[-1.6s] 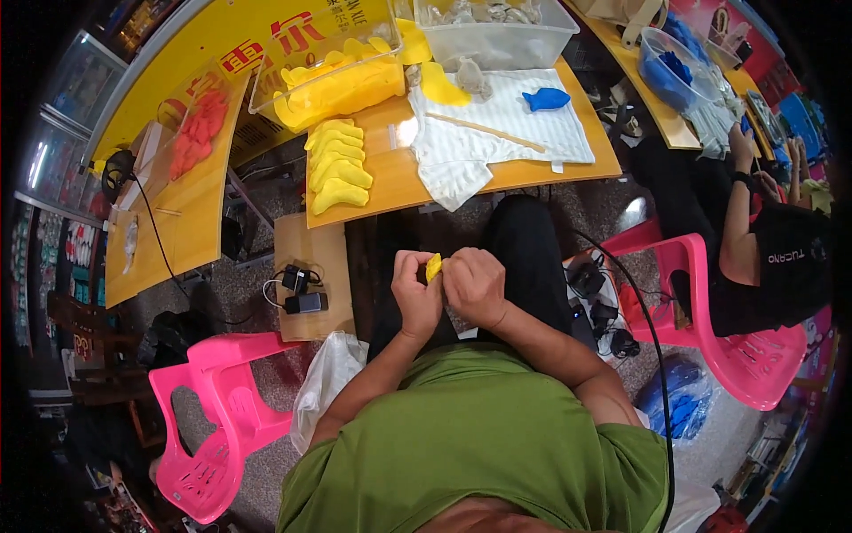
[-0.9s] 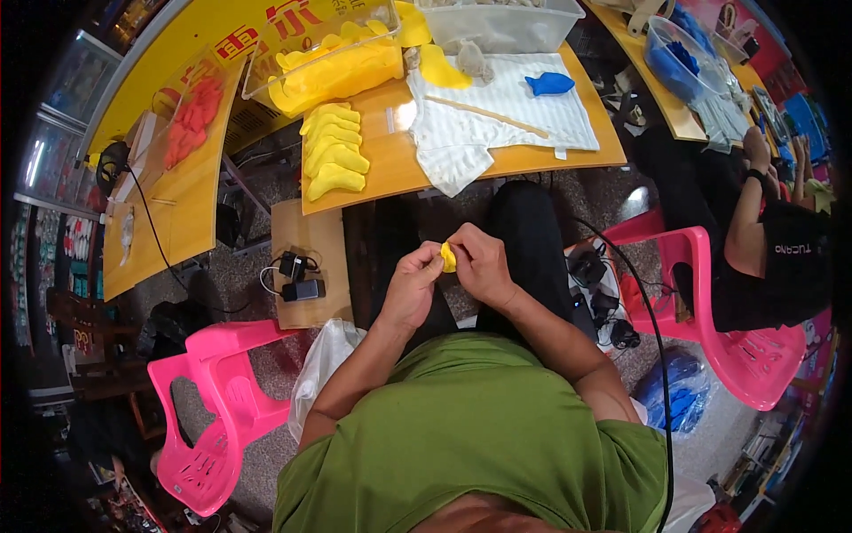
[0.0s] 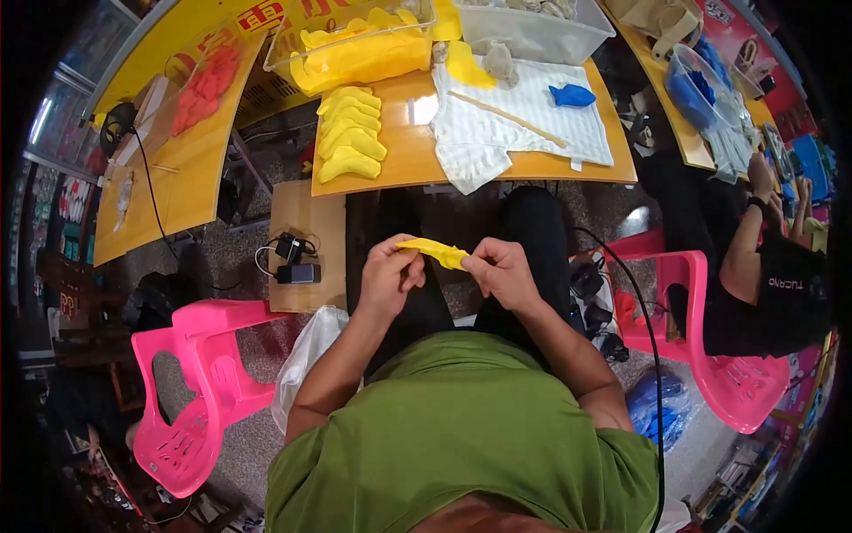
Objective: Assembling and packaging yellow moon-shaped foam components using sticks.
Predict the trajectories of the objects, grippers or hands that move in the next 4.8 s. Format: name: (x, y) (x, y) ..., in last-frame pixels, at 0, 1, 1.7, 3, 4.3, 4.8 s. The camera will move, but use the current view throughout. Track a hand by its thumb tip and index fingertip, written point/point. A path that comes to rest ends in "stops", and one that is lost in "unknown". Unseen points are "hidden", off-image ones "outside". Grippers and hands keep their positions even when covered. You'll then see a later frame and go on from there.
yellow moon-shaped fabric piece: (437, 251) (438, 247) (444, 248) (455, 279) (455, 265) (469, 265)
left hand: (414, 249)/(423, 245) (434, 251)/(415, 229) (441, 255)/(447, 242) (449, 263)/(462, 268) (447, 263)/(439, 259) (453, 276)/(449, 279)
right hand: (465, 257)/(473, 266) (448, 262)/(454, 249) (453, 263)/(455, 255) (457, 256)/(459, 253) (470, 264)/(473, 255) (484, 244)/(493, 225)

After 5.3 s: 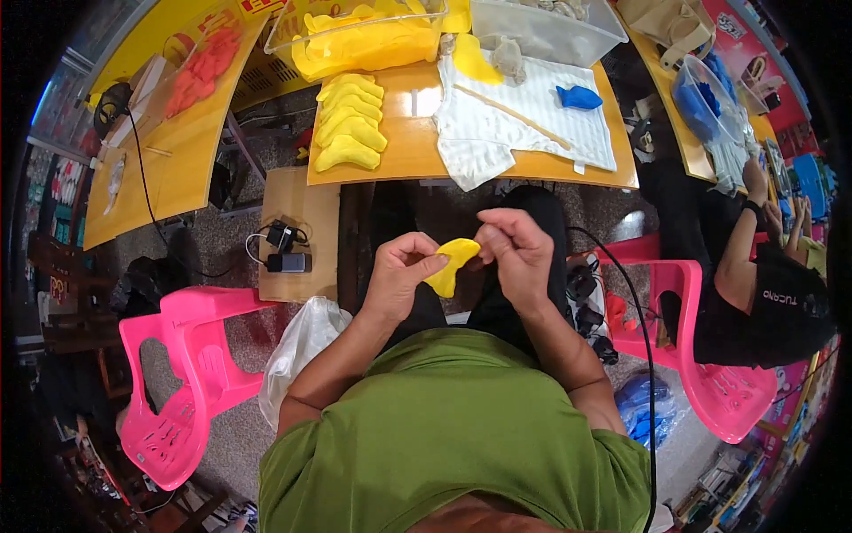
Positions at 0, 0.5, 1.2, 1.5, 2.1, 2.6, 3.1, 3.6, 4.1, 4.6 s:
yellow moon-shaped fabric piece: (449, 264) (431, 252) (427, 246) (406, 236) (381, 217) (378, 198) (381, 215) (422, 231) (423, 241) (419, 242)
long wooden stick: (514, 115) (514, 115) (514, 115) (514, 115) (501, 93) (455, 242) (457, 242) (467, 247) (462, 253) (460, 259)
left hand: (446, 261)/(439, 258) (408, 235)/(409, 235) (410, 225)/(415, 218) (399, 210)/(412, 200) (340, 181)/(374, 174) (322, 182)/(340, 172) (332, 194)/(350, 191) (396, 215)/(408, 200) (413, 226)/(401, 232) (394, 225)/(415, 215)
right hand: (487, 230)/(483, 215) (452, 267)/(455, 271) (462, 256)/(461, 265) (483, 173)/(486, 165) (533, 134)/(535, 133) (496, 262)/(498, 261) (502, 265)/(503, 265) (492, 268)/(490, 263) (484, 278)/(481, 273) (478, 277)/(477, 272)

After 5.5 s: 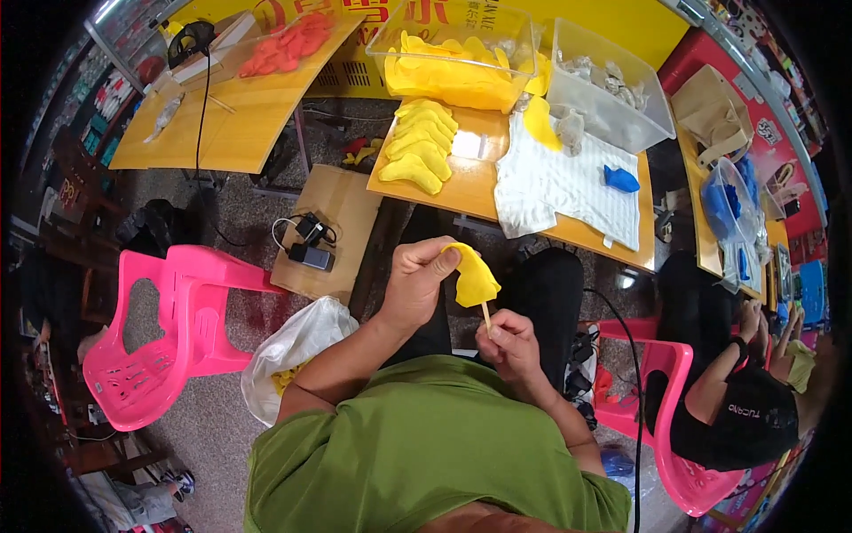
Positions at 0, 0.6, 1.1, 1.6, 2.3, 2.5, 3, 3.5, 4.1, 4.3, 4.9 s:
yellow moon-shaped fabric piece: (474, 277) (466, 281) (468, 287) (499, 296) (484, 274) (473, 280) (468, 278) (479, 278) (478, 277) (479, 279) (473, 275)
long wooden stick: (482, 300) (478, 300) (476, 307) (503, 308) (507, 300) (500, 297) (490, 299) (491, 299) (490, 298) (493, 302) (492, 308)
left hand: (456, 252)/(470, 257) (468, 260)/(472, 257) (487, 271)/(480, 268) (500, 298)/(499, 286) (476, 278)/(484, 246) (473, 267)/(477, 254) (464, 255)/(466, 253) (472, 257)/(479, 252) (474, 257)/(476, 257) (478, 264)/(466, 267) (493, 270)/(481, 269)
right hand: (494, 327)/(486, 333) (490, 324)/(481, 331) (489, 325)/(485, 326) (518, 316)/(519, 317) (520, 314)/(518, 312) (514, 317)/(511, 317) (501, 324)/(496, 326) (498, 328)/(488, 333) (499, 324)/(490, 331) (500, 321)/(494, 323) (494, 323)/(493, 322)

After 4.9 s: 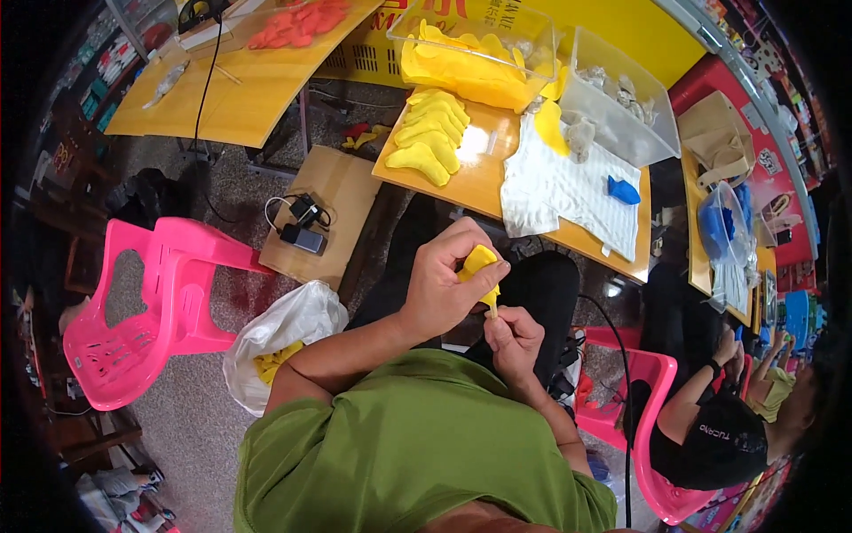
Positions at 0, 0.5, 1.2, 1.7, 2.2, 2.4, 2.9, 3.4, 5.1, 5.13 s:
yellow moon-shaped fabric piece: (482, 270) (482, 270) (485, 281) (492, 274) (486, 272) (487, 270) (499, 268) (491, 273) (490, 207) (486, 206)
long wooden stick: (493, 305) (496, 306) (491, 308) (502, 302) (492, 301) (491, 300) (498, 300) (497, 302) (572, 199) (572, 199)
left hand: (503, 267)/(490, 266) (510, 284)/(502, 244) (494, 258)/(483, 256) (493, 261)/(498, 248) (464, 241)/(480, 241) (460, 235)/(476, 239) (508, 254)/(505, 250) (500, 256)/(495, 254) (474, 175)/(483, 178) (472, 170)/(481, 174)
right hand: (492, 320)/(490, 319) (498, 319)/(492, 319) (495, 323)/(491, 323) (507, 316)/(503, 316) (498, 322)/(493, 323) (495, 326)/(486, 327) (500, 317)/(490, 318) (508, 323)/(503, 324) (508, 229)/(514, 223) (515, 223)/(520, 219)

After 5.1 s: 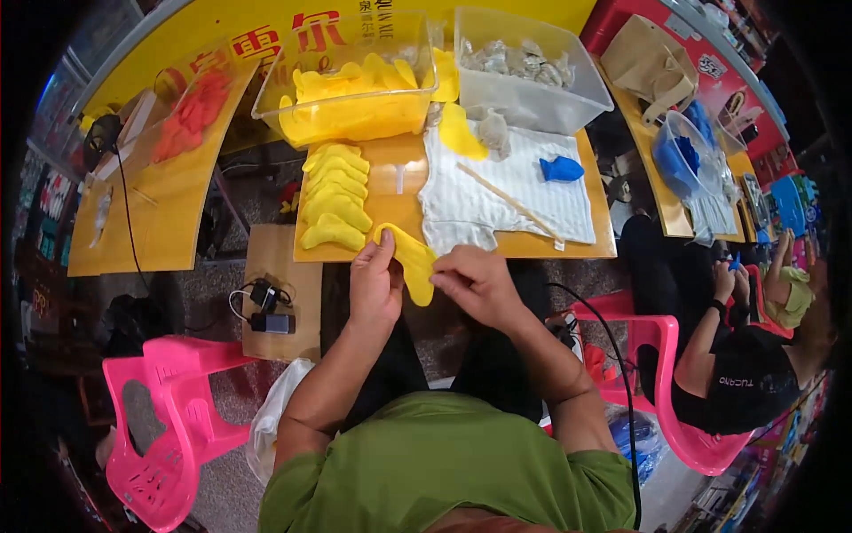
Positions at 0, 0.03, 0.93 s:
yellow moon-shaped fabric piece: (411, 261) (411, 256) (425, 194)
left hand: (385, 231)/(397, 229) (383, 226)/(394, 224) (428, 197)/(407, 178)
right hand: (436, 279)/(440, 270) (441, 270)/(446, 264) (513, 125)/(512, 130)

